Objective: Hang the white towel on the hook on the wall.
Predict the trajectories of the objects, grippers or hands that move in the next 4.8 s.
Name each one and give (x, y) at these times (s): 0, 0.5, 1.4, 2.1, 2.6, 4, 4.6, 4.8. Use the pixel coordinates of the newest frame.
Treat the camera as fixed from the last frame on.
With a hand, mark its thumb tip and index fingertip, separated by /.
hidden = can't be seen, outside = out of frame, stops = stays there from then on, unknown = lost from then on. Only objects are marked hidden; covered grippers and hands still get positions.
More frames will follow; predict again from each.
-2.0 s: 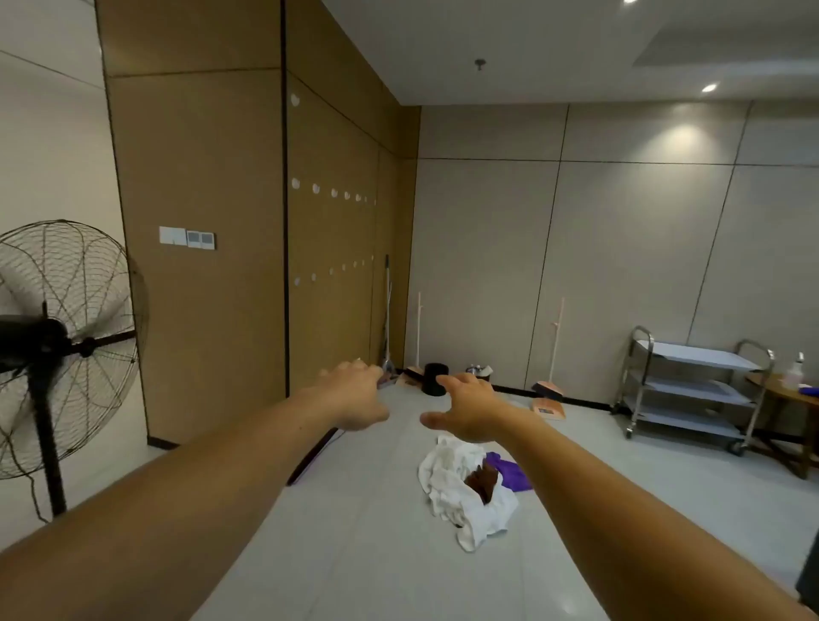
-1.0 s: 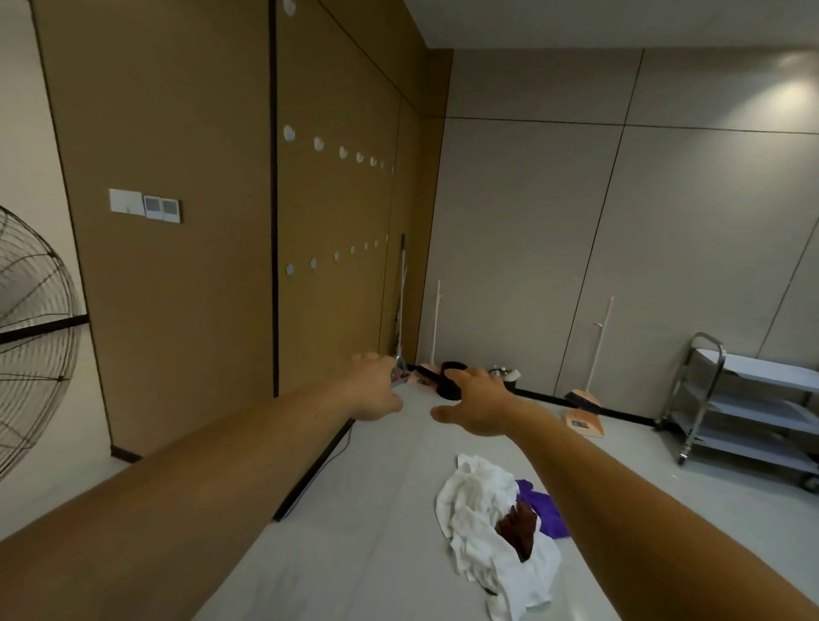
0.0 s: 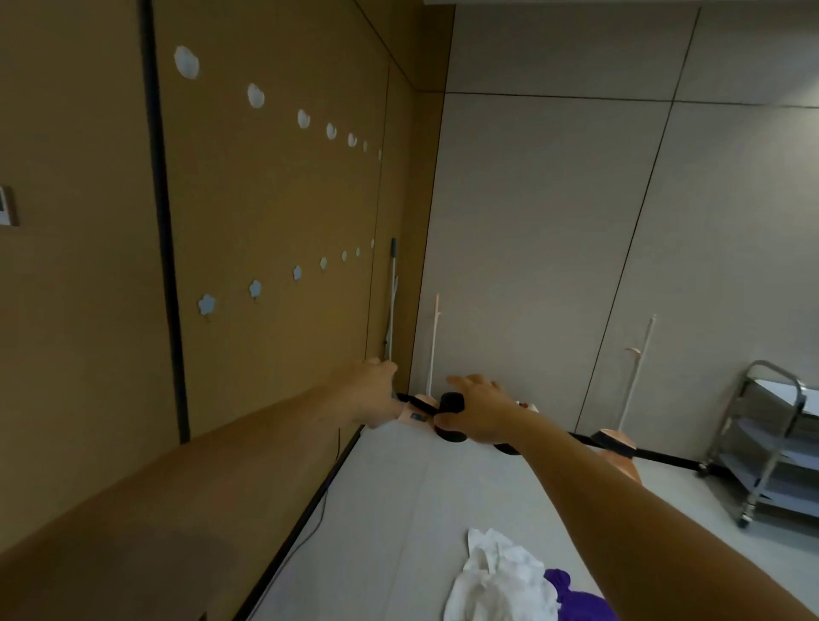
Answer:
large white towel: hidden hidden hidden outside outside (522, 460) (465, 412) (440, 382)
left hand: (408, 402)/(391, 369) (426, 356)/(420, 340) (484, 362)/(487, 355) (538, 466)/(548, 466) (515, 560)/(524, 561) (536, 407)/(534, 413) (446, 340)/(446, 340) (417, 321)/(419, 322)
right hand: (434, 416)/(447, 380) (441, 365)/(453, 347) (492, 364)/(508, 358) (554, 477)/(567, 490) (520, 579)/(531, 598) (535, 429)/(544, 431) (466, 379)/(469, 381) (454, 329)/(438, 343)

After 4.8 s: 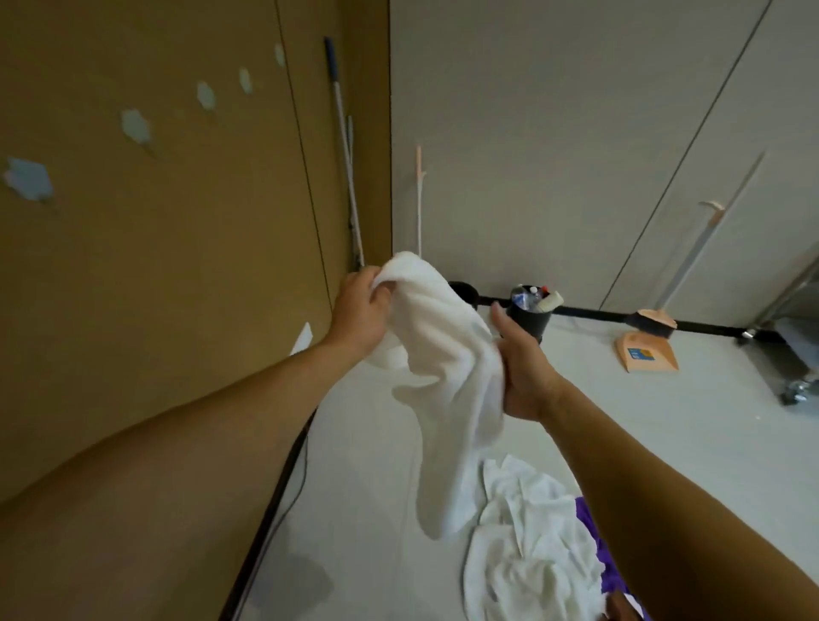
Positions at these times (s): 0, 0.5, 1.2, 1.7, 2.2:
large white towel: (448, 378) (341, 427) (321, 410) (235, 507) (229, 455)
left hand: (386, 279)/(392, 277) (289, 289)/(281, 292) (274, 352)/(297, 355) (64, 416)/(137, 381) outside
right hand: (483, 309)/(442, 331) (333, 342)/(331, 335) (328, 335)/(337, 363) (190, 324)/(188, 375) (332, 275)/(342, 287)

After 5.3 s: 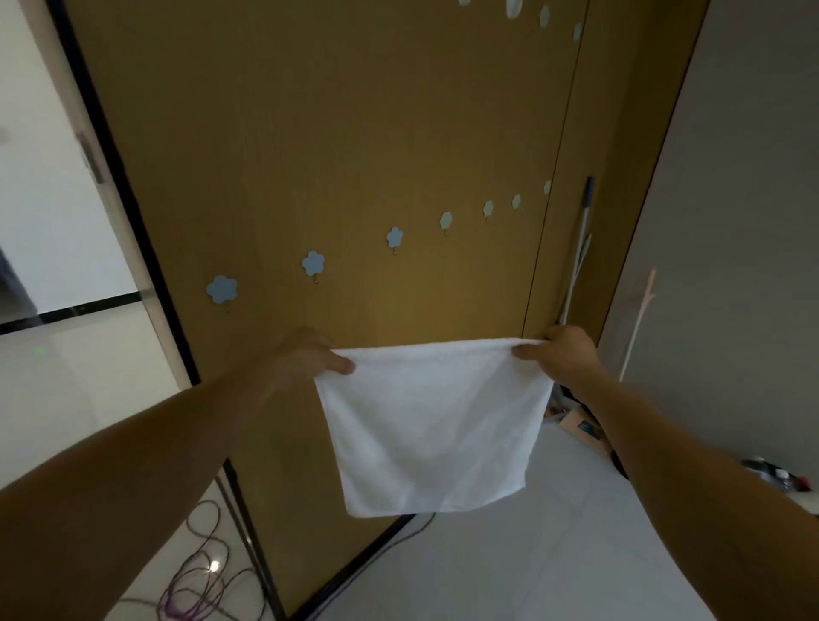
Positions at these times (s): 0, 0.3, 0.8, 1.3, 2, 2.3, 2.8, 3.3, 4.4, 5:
large white towel: (433, 423) (395, 384) (269, 338) (206, 208) (161, 110) (174, 114) (175, 128) (189, 145) (209, 178) (209, 178)
left hand: (361, 369)/(340, 363) (307, 290)/(300, 304) (149, 175)/(165, 185) outside/(90, 9) outside outside outside (97, 40)/(102, 15) (353, 424)/(354, 408) outside
right hand: (512, 349)/(531, 356) (472, 294)/(475, 283) (281, 200)/(294, 209) (196, 21)/(217, 45) outside outside outside (160, 41)/outside (393, 424)/(420, 397) outside

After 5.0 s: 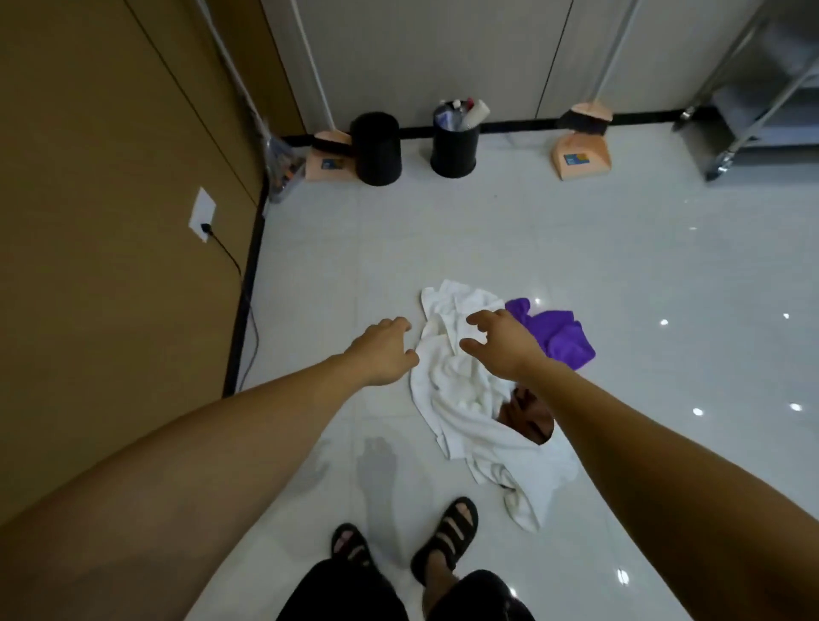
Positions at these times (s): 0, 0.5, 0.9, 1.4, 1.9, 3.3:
small white towel: (525, 467) (525, 467) (518, 450) (455, 389) (387, 219) (130, 199)
left hand: (416, 351)/(405, 323) (435, 413)/(427, 400) (434, 425)/(429, 414) (444, 404)/(432, 383) (402, 217)/(399, 211) (10, 104)/(65, 129)
right hand: (461, 341)/(470, 320) (469, 418)/(475, 409) (475, 427)/(478, 412) (466, 358)/(466, 367) (421, 167)/(414, 178) (178, 39)/(161, 83)

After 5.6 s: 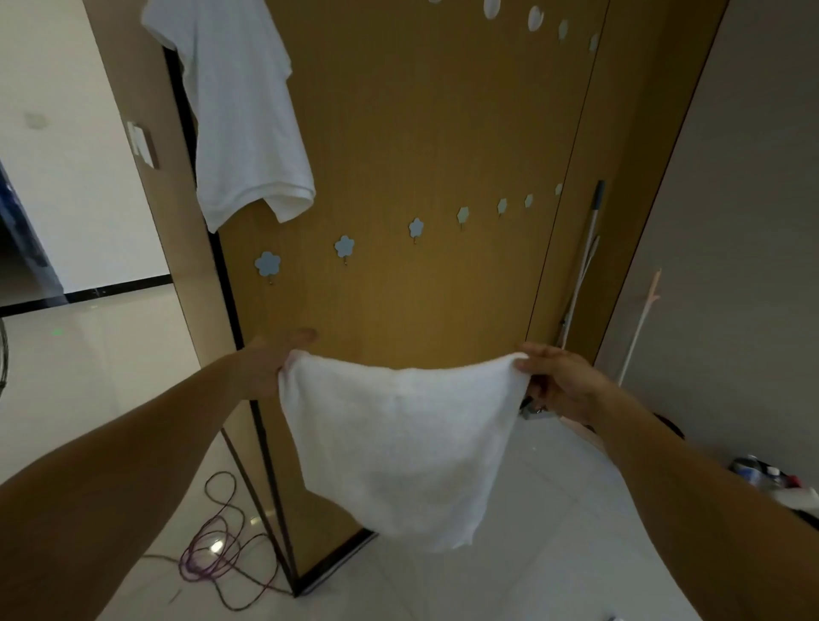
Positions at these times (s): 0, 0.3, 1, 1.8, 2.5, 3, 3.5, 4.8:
small white towel: (399, 442) (386, 465) (404, 446) (336, 408) (299, 364) (291, 384) (289, 409) (288, 393)
right hand: (515, 363)/(514, 350) (513, 378)/(508, 379) (486, 376)/(491, 364) (337, 293)/(336, 288) (294, 264)/(301, 268) (283, 289)/(292, 296) (288, 306)/(275, 288) (310, 347)/(308, 332)

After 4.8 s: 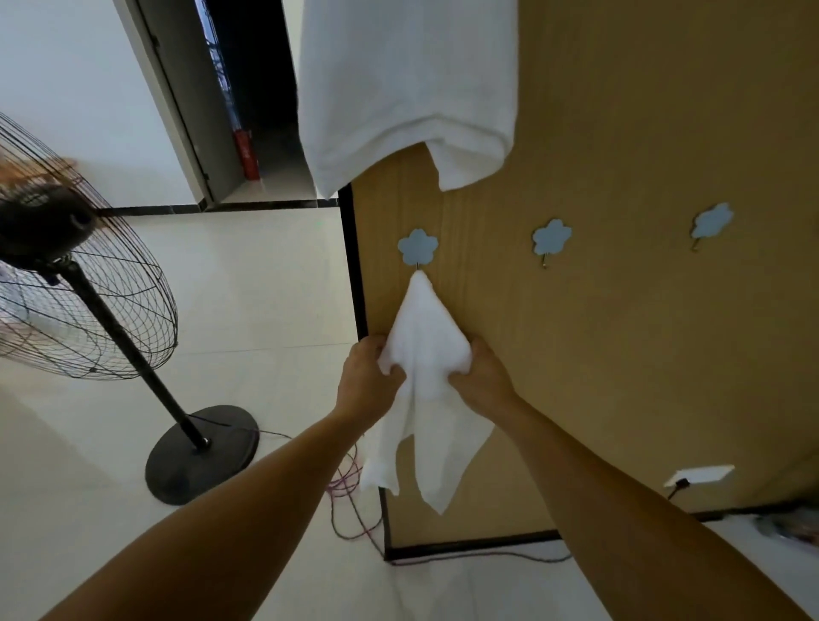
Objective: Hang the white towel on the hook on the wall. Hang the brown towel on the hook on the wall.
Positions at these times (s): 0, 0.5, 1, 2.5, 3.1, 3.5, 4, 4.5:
small white towel: (425, 384) (447, 394) (447, 394) hidden hidden hidden hidden hidden
left hand: (403, 362)/(392, 348) (419, 555)/(433, 489) outside outside outside outside unknown
right hand: (448, 372)/(454, 347) (523, 583)/(562, 529) unknown

